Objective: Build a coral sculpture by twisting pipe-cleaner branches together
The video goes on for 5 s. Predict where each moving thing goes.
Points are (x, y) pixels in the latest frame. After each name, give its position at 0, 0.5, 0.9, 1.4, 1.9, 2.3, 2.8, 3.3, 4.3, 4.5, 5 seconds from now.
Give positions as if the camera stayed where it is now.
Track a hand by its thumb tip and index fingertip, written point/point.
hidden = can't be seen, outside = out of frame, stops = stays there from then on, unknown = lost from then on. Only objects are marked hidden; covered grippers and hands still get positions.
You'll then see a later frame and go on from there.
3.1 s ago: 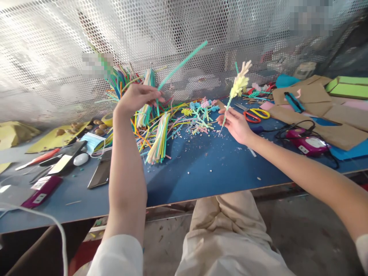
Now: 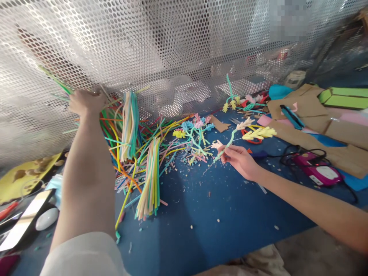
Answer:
pipe-cleaner coral with cream and yellow fronds: (232, 138) (233, 137) (231, 134) (228, 125) (221, 138) (220, 144) (222, 146) (226, 147) (230, 152) stops
pale mint-green pipe cleaner: hidden hidden hidden (177, 161) (163, 172) (164, 175) (164, 175) (164, 176) (158, 176) (159, 178) (153, 177)
right hand: (224, 150)/(219, 151) (225, 150)/(221, 154) (222, 152)/(218, 155) (217, 159)/(217, 152) (208, 171)/(208, 162) (208, 176)/(210, 165) (209, 175)/(209, 168) (206, 178)/(206, 171) (214, 172)/(213, 165) (213, 168)/(212, 162) (214, 176)/(212, 167)

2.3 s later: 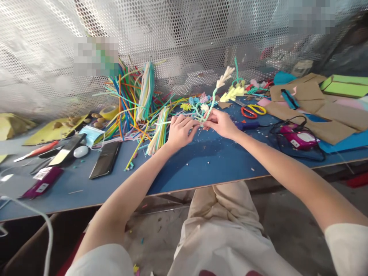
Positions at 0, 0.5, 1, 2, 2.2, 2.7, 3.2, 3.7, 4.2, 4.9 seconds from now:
pipe-cleaner coral with cream and yellow fronds: (214, 99) (215, 101) (219, 104) (220, 103) (220, 103) (218, 102) (217, 102) (217, 104) (217, 102) (221, 103)
pale mint-green pipe cleaner: (167, 123) (167, 124) (167, 124) (163, 119) (164, 122) (159, 118) (158, 116) (159, 117) (166, 125) (167, 124)
right hand: (201, 124)/(204, 120) (202, 122)/(203, 123) (199, 127)/(201, 127) (206, 117)/(206, 118) (206, 116)/(207, 117) (205, 119)/(206, 120) (204, 119)/(204, 120) (203, 121)/(203, 122) (203, 122)/(203, 123) (203, 125)/(201, 124)

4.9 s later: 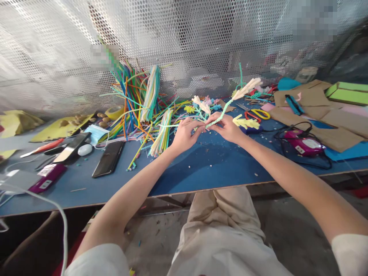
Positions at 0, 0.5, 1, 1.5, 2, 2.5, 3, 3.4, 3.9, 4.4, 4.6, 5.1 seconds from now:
pipe-cleaner coral with cream and yellow fronds: (226, 107) (234, 112) (229, 107) (223, 103) (224, 107) (223, 106) (222, 100) (227, 112) (222, 100) (226, 102) (227, 102) (222, 100)
pale mint-green pipe cleaner: (172, 126) (176, 127) (175, 126) (172, 125) (166, 118) (174, 127) (174, 128) (167, 119) (169, 118) (173, 127) (173, 126) (174, 124)
left hand: (205, 127)/(205, 129) (211, 135)/(211, 130) (209, 131)/(210, 128) (204, 127)/(206, 124) (202, 127)/(201, 124) (206, 124)/(202, 123) (207, 126)/(207, 132) (203, 127)/(203, 127) (204, 126)/(204, 130) (205, 128)/(208, 132) stops

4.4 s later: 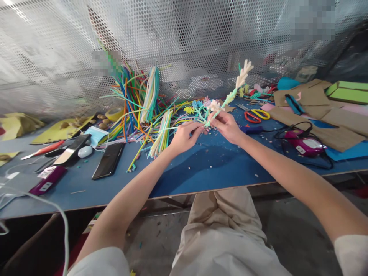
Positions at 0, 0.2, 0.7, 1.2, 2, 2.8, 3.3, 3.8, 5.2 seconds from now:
pipe-cleaner coral with cream and yellow fronds: (225, 103) (226, 102) (221, 101) (220, 98) (216, 97) (212, 96) (216, 94) (222, 98) (213, 96)
left hand: (205, 128)/(207, 133) (204, 128)/(208, 133) (205, 128)/(208, 130) (206, 129)/(208, 131) (205, 128)/(207, 130) (205, 130)/(204, 130) (205, 129)/(205, 129) (201, 125)/(201, 125) (206, 126)/(206, 129)

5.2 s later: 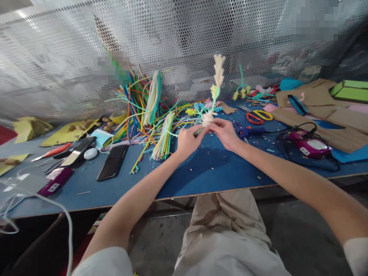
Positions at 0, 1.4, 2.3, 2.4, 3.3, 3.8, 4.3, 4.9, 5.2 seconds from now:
pipe-cleaner coral with cream and yellow fronds: (214, 97) (216, 97) (214, 96) (218, 97) (218, 98) (220, 99) (226, 105) (222, 100) (220, 99)
pale mint-green pipe cleaner: (174, 135) (175, 137) (176, 136) (175, 136) (176, 137) (173, 133) (166, 126) (172, 128) (173, 131)
left hand: (208, 128)/(208, 130) (206, 130)/(208, 131) (208, 128)/(208, 129) (208, 130)/(208, 130) (210, 131)/(211, 135) (205, 130)/(203, 132) (205, 129)/(202, 132) (207, 133)/(206, 133) (208, 131)/(209, 138)

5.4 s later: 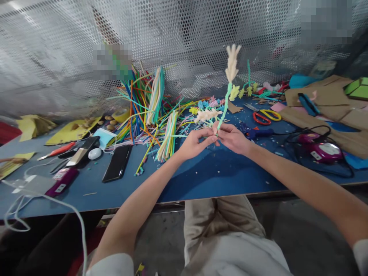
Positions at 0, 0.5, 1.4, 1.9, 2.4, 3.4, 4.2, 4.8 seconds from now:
pipe-cleaner coral with cream and yellow fronds: (227, 99) (223, 100) (231, 108) (229, 103) (237, 109) (234, 106) (215, 100) (230, 107)
left hand: (217, 139)/(216, 144) (216, 137)/(215, 140) (213, 136)/(212, 134) (213, 135)/(211, 133) (211, 134)/(211, 132) (215, 135)/(215, 137) (215, 138)/(215, 140) (212, 135)/(207, 138)
right hand: (217, 133)/(215, 136) (218, 130)/(216, 131) (214, 127)/(220, 130) (212, 127)/(219, 132) (212, 130)/(218, 134) (213, 130)/(212, 131) (213, 134)/(212, 136) (211, 134)/(214, 134)

